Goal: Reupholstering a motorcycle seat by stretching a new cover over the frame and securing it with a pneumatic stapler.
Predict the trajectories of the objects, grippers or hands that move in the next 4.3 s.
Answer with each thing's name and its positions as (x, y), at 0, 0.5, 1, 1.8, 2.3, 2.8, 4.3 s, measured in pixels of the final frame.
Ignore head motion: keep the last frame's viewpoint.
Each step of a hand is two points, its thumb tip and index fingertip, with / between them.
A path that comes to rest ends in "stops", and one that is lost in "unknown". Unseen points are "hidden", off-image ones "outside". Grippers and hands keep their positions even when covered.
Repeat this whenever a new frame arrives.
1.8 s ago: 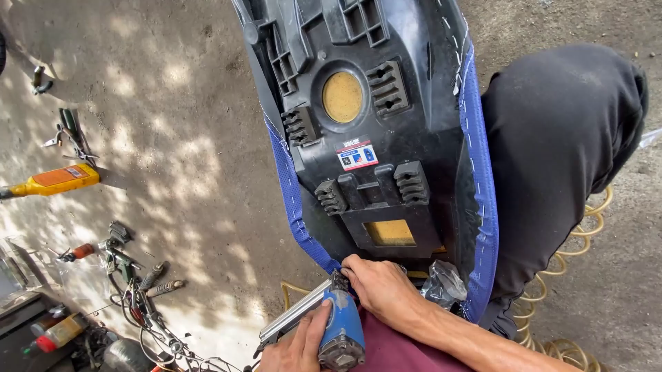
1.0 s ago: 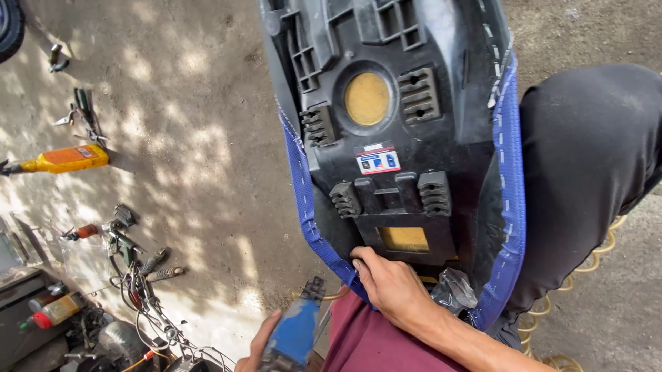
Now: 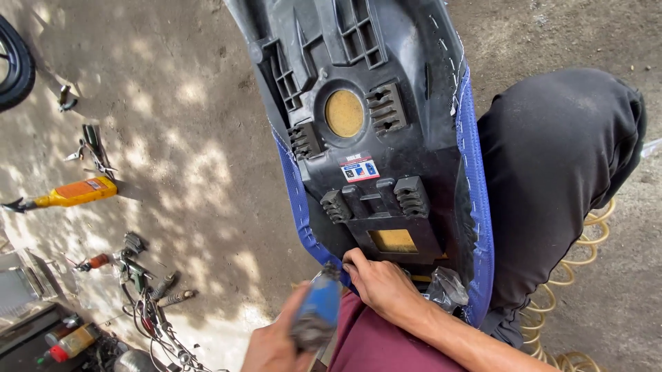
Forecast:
black motorcycle seat with blue cover: (360, 168) (365, 161) (355, 174) (370, 160) (363, 159) (377, 155) (374, 161)
blue pneumatic stapler: (318, 310) (305, 322) (330, 291) (320, 345) (322, 355) (329, 364) (358, 340)
left hand: (318, 339)/(304, 281) (298, 342)/(289, 293) (334, 323)/(317, 268) (334, 369)/(309, 312) outside/(313, 324) outside/(323, 332) (360, 370)/(355, 313)
right hand: (346, 271)/(350, 263) (337, 278)/(342, 263) (347, 276)/(351, 248) (360, 287)/(359, 278) (370, 329)/(387, 322) (374, 322)/(384, 325) (386, 311)/(389, 312)

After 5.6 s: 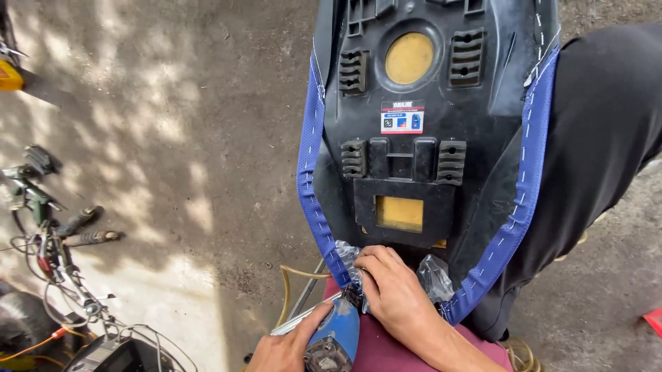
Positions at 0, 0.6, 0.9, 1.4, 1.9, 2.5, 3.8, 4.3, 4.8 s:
black motorcycle seat with blue cover: (402, 119) (404, 123) (401, 128) (331, 168) (43, 327) hidden (287, 120) (237, 94) (361, 32)
blue pneumatic stapler: (333, 333) (227, 204) (257, 203) (252, 211) (252, 211) (252, 211) (252, 211) (260, 209) (193, 323)
left hand: (338, 357)/(326, 297) (214, 186)/(218, 187) (238, 190)/(255, 190) (319, 359)/(317, 361) outside outside (193, 283)/(121, 205) (263, 202)/(257, 211) (218, 337)/(204, 282)
right hand: (362, 273)/(354, 265) (344, 313)/(356, 292) (358, 305)/(362, 287) (339, 356)/(350, 348) outside outside (448, 296)/(400, 260) (338, 323)/(301, 310) (366, 274)/(338, 267)

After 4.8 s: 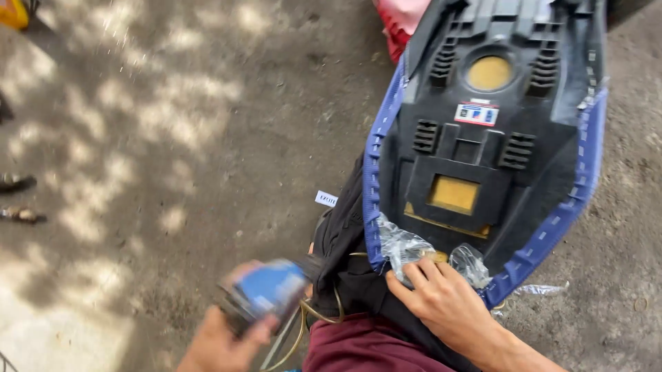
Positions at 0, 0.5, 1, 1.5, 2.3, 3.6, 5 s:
black motorcycle seat with blue cover: (477, 114) (472, 115) (475, 119) (472, 125) (467, 126) stops
blue pneumatic stapler: (267, 295) (353, 319) (363, 310) (383, 291) (318, 308) (338, 304) (337, 307)
left hand: (273, 321)/(261, 265) (345, 346)/(347, 291) (347, 339)/(356, 280) (361, 317)/(375, 265) (325, 342)/(310, 281) (330, 333)/(328, 278) (326, 333)/(326, 277)
right hand: (419, 285)/(394, 275) (415, 290)/(396, 284) (413, 300)/(395, 278) (415, 308)/(413, 296) (420, 309)/(390, 297) (373, 273)/(390, 275) (383, 266)/(384, 272)

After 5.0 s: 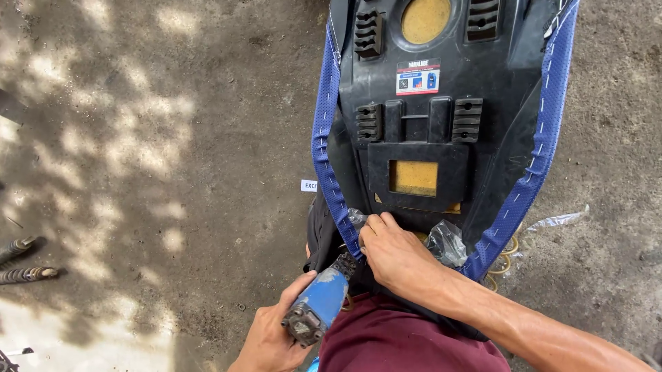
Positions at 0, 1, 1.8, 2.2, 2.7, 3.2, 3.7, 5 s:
black motorcycle seat with blue cover: (418, 79) (394, 96) (387, 83) (399, 92) (391, 91) (389, 97) (386, 92) (372, 125)
blue pneumatic stapler: (320, 303) (356, 289) (289, 322) (302, 341) (314, 342) (323, 304) (324, 279) (339, 329)
left hand: (321, 328)/(309, 274) (354, 319)/(344, 262) (308, 339)/(279, 294) (310, 361)/(282, 308) outside/(308, 307) (326, 327)/(321, 279) (311, 308)/(315, 273) (331, 354)/(338, 297)
right hand: (368, 248)/(371, 253) (391, 286)/(377, 250) (387, 291)/(363, 266) (381, 286)/(352, 269) (370, 303)/(358, 269) (370, 288)/(360, 275) (380, 285)/(386, 286) (383, 301)/(373, 293)

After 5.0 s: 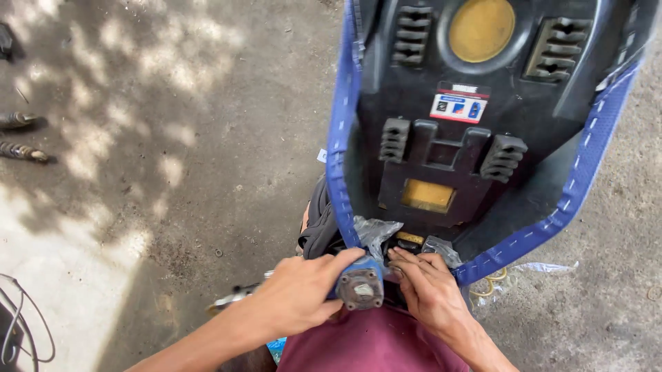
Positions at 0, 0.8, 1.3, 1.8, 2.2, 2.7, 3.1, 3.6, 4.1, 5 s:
black motorcycle seat with blue cover: (459, 104) (462, 84) (440, 69) (462, 77) (485, 85) (461, 65) (458, 62) (465, 64) stops
blue pneumatic stapler: (359, 282) (232, 193) (247, 206) (220, 232) (220, 232) (248, 201) (222, 196) (290, 294) (300, 289) (317, 284)
left hand: (341, 302)/(363, 254) (218, 173)/(230, 173) (243, 195)/(232, 182) (382, 295)/(376, 277) (382, 285)/(381, 275) (246, 211)/(256, 219) (223, 196)/(207, 186) (289, 327)/(275, 266) (297, 324)/(296, 251) (318, 315)/(310, 251)
right hand: (402, 274)/(393, 263) (387, 285)/(388, 249) (400, 290)/(413, 231) (421, 296)/(419, 217) (421, 298)/(414, 225) (375, 269)/(390, 243) (373, 266)/(385, 243) (370, 267)/(360, 225) (368, 272)/(358, 231) (369, 265)/(362, 243)

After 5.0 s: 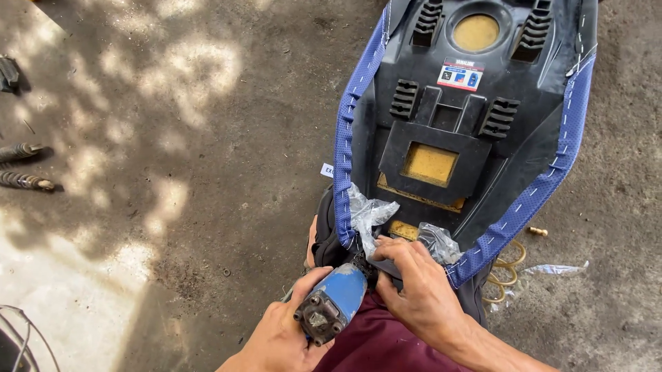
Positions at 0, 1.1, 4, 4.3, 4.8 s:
black motorcycle seat with blue cover: (460, 75) (440, 70) (429, 73) (438, 78) (453, 62)
blue pneumatic stapler: (334, 300) (324, 321) (240, 218) stops
left hand: (338, 331)/(325, 268) (318, 341)/(312, 288) (328, 240)/(325, 229) (361, 266)/(338, 250) (394, 279)/(381, 272)
right hand: (384, 277)/(376, 255) (380, 277)/(356, 255) (520, 204)/(512, 168) (466, 273)/(474, 238) (430, 268)/(435, 245)

